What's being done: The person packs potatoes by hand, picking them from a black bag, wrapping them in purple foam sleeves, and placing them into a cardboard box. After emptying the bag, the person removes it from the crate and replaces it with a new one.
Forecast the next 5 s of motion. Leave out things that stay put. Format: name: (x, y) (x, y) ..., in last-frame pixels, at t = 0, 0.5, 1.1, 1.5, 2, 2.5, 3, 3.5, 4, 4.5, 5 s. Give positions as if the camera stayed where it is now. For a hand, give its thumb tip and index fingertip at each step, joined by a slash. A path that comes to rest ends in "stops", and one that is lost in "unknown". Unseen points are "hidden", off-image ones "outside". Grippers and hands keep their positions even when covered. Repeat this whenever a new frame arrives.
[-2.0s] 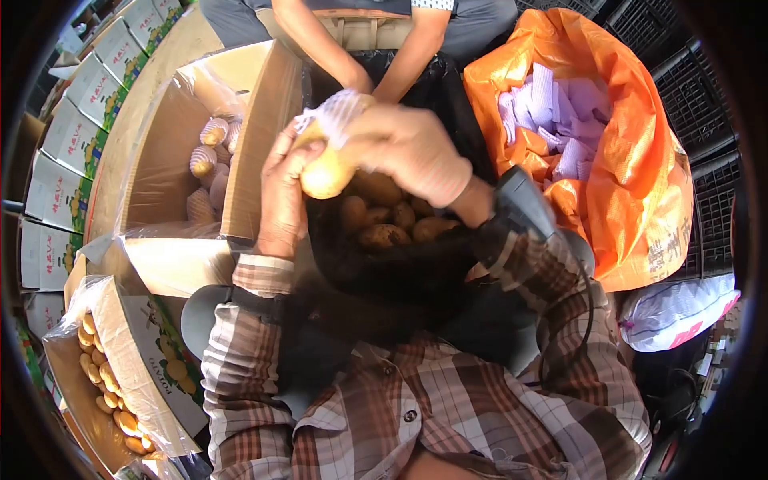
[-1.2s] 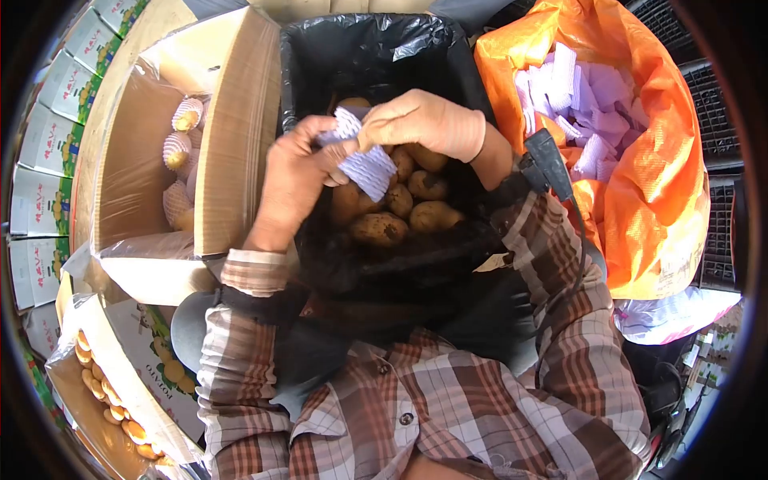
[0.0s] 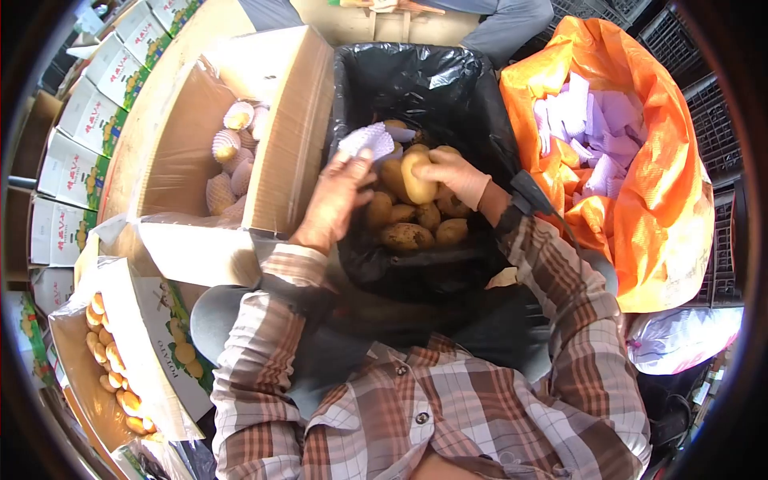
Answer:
purple foam sleeve: (366, 144) (324, 129) (279, 115) (308, 154) (305, 189) (313, 125) (282, 73) (128, 364) (320, 115) (362, 136) (376, 119)
yellow potato: (418, 175) (89, 294) hidden hidden hidden hidden hidden hidden hidden hidden hidden
pair of small potatoes: hidden hidden hidden hidden hidden (394, 80) (210, 153) hidden hidden hidden hidden
large oblong potato: (452, 168) (452, 168) (452, 168) (452, 168) (452, 168) hidden hidden hidden (440, 157) (439, 170) (400, 154)
left hand: (366, 152)/(368, 145) (82, 301)/(89, 280) (258, 109)/(270, 105) (280, 106)/(292, 109) (281, 108)/(294, 114) (305, 93)/(306, 95) (153, 188)/(207, 129) (110, 375)/(110, 357) (319, 107)/(322, 101) (371, 140)/(367, 121) (355, 136)/(391, 139)
right hand: (421, 174)/(414, 170) (433, 132)/(430, 138) (432, 150)/(431, 147) (388, 149)/(387, 138) (387, 146)/(383, 130) (403, 80)/(390, 75) (304, 114)/(295, 94) (490, 147)/(480, 139) (433, 170)/(444, 149) (434, 153)/(432, 153) (383, 143)/(358, 151)

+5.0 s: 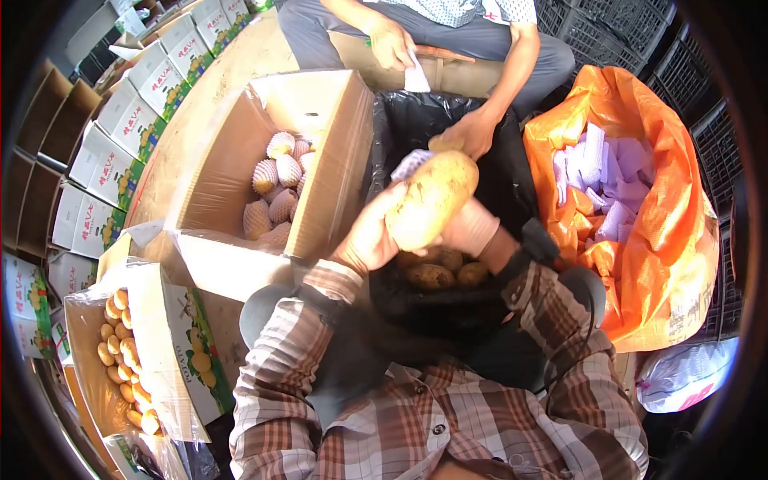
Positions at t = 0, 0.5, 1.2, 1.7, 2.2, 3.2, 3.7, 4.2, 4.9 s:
purple foam sleeve: (412, 166) (338, 176) (267, 207) stops
large oblong potato: (432, 199) (355, 173) (268, 210) stops
purple foam sleeve: hidden hidden (497, 178) (404, 179) (383, 166) (399, 146) hidden hidden hidden
purple foam sleeve: hidden hidden hidden hidden hidden hidden hidden (529, 204) (361, 225)
left hand: (400, 185)/(428, 189) (353, 190)/(341, 151) (435, 203)/(448, 168) (388, 181)/(383, 180) (376, 170)/(375, 163) (378, 172)/(363, 144) (294, 172)/(284, 156) (464, 203)/(458, 178) (360, 191)/(351, 193)
right hand: (422, 192)/(399, 197) (374, 266)/(371, 253) (505, 189)/(509, 177) (418, 171)/(412, 176) (471, 211)/(468, 199) (431, 164)/(422, 162) (591, 200)/(602, 191) (522, 164)/(523, 150) (406, 234)/(415, 231)

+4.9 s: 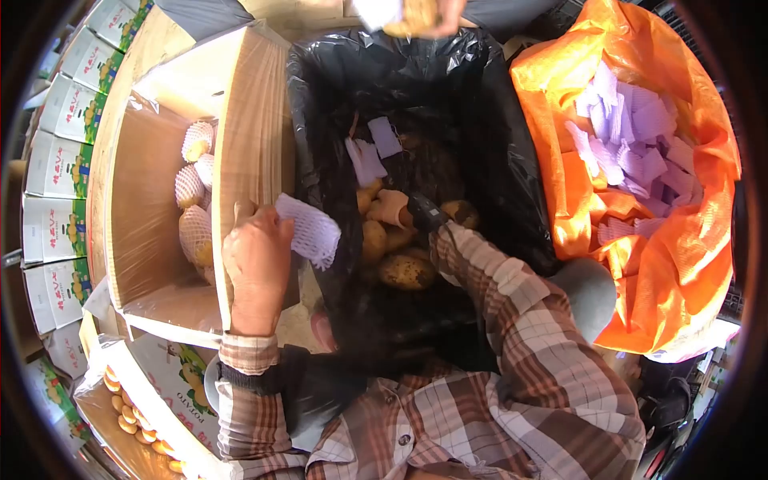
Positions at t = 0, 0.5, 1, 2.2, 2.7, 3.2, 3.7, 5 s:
purple foam sleeve: (308, 230) (285, 168) (346, 128) (179, 158) stops
large yellow potato: hidden (391, 166) (328, 182) (179, 158) stops
purple foam sleeve: (365, 161) (365, 161) hidden (355, 155) (314, 194) (300, 164) (292, 148) hidden
yellow potato: hidden hidden hidden hidden hidden (398, 199) (280, 199) (105, 409)
left hand: (286, 219)/(275, 223) (286, 181)/(285, 162) (242, 182)/(306, 175) (277, 188)/(267, 162) (301, 188)/(291, 183) (275, 184)/(276, 172) (236, 186)/(271, 172) (106, 404)/(99, 397)
right hand: (369, 216)/(380, 205) (404, 156)/(399, 149) (313, 161)/(286, 156) (367, 162)/(369, 158) (392, 182)/(396, 176) (392, 202)/(395, 191) (354, 167)/(352, 163) (410, 229)/(404, 226)

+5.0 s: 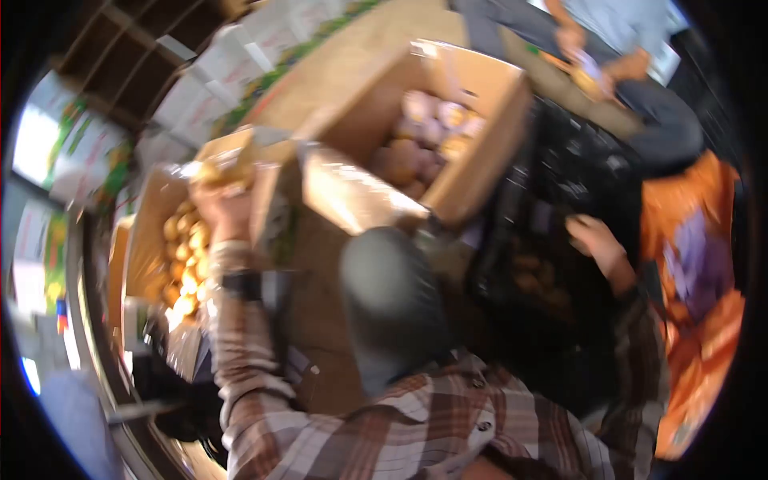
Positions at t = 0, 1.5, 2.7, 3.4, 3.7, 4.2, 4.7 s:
yellow potato: (578, 224) (558, 178) hidden hidden hidden hidden hidden
purple foam sleeve: hidden hidden hidden (527, 196) (527, 197) (555, 164) (581, 162)
large dirt-speckled potato: hidden hidden (561, 241) (530, 259) (537, 244) (556, 196) (560, 188)
left hand: (237, 168)/(228, 162) (550, 163)/(559, 166) (515, 157)/(513, 146) (527, 178)/(521, 168) (527, 173)/(518, 170) (554, 187)/(556, 169) (544, 162)/(557, 166)
right hand: (569, 222)/(563, 224) (561, 167)/(542, 168) (686, 279)/(691, 284) (531, 262)/(533, 240) (522, 266)/(523, 250) (579, 184)/(562, 187) (610, 170)/(592, 160)

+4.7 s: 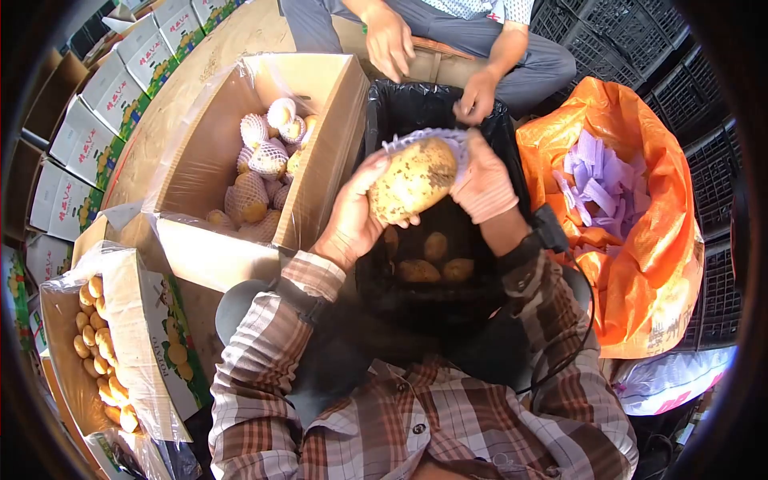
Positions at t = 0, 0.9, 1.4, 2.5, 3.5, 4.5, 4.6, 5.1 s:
purple foam sleeve: hidden (591, 180) (406, 188) (373, 130) (356, 134) hidden hidden (419, 222)
oblong yellow potato: (436, 247) (436, 247) (436, 247) (324, 172) (361, 177) (84, 293) (91, 282) hidden
yellow potato: hidden hidden hidden hidden (424, 169) (410, 242) (406, 238) (383, 256)
left hand: (384, 159)/(404, 154) (365, 155)/(369, 142) (396, 166)/(385, 157) (333, 136)/(357, 137) (359, 139)/(361, 143) (67, 313)/(76, 287) (73, 305)/(82, 277) (342, 245)/(382, 242)
right hand: (470, 137)/(446, 133) (590, 190)/(593, 188) (410, 173)/(403, 179) (406, 219)/(401, 213) (427, 157)/(419, 158) (425, 249)/(415, 229) (409, 257)/(397, 238) (454, 191)/(424, 193)

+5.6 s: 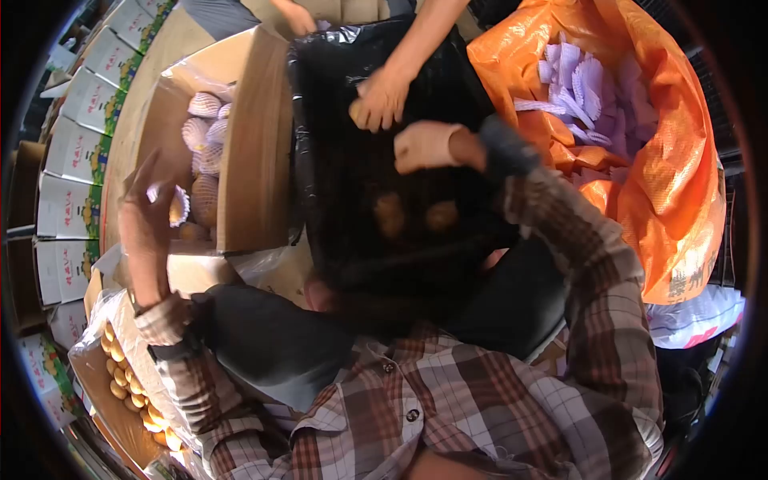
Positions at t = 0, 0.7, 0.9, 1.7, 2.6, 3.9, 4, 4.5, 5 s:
purple foam sleeve: (172, 204) (193, 179) hidden hidden hidden hidden hidden hidden hidden
yellow potato: (174, 208) (194, 181) hidden hidden hidden hidden hidden hidden hidden
large yellow potato: (442, 216) (416, 193) (402, 145) (480, 181) (382, 238) hidden hidden hidden hidden
purple foam sleeve: hidden hidden hidden (492, 81) (413, 160) hidden hidden hidden hidden
purple foam sleeve: hidden hidden hidden hidden hidden (399, 159) (364, 138) (307, 244) (301, 246)
purple foam sleeve: hidden hidden hidden hidden hidden (439, 143) (490, 73) (414, 79) (375, 96)
purple foam sleeve: hidden hidden hidden hidden hidden hidden (401, 116) (371, 134) (420, 106)
left hand: (169, 180)/(158, 150) (345, 150)/(346, 136) (328, 103)/(334, 100) (481, 62)/(478, 60) (316, 224)/(371, 196) (395, 141)/(387, 115) (356, 111)/(345, 92) (292, 238)/(297, 238) (306, 233)/(315, 229)
right hand: (401, 174)/(404, 166) (415, 203)/(413, 186) (392, 129)/(386, 137) (469, 161)/(465, 157) (428, 158)/(401, 150) (461, 150)/(449, 152) (509, 86)/(502, 80) (388, 160)/(374, 141) (388, 110)/(391, 101)

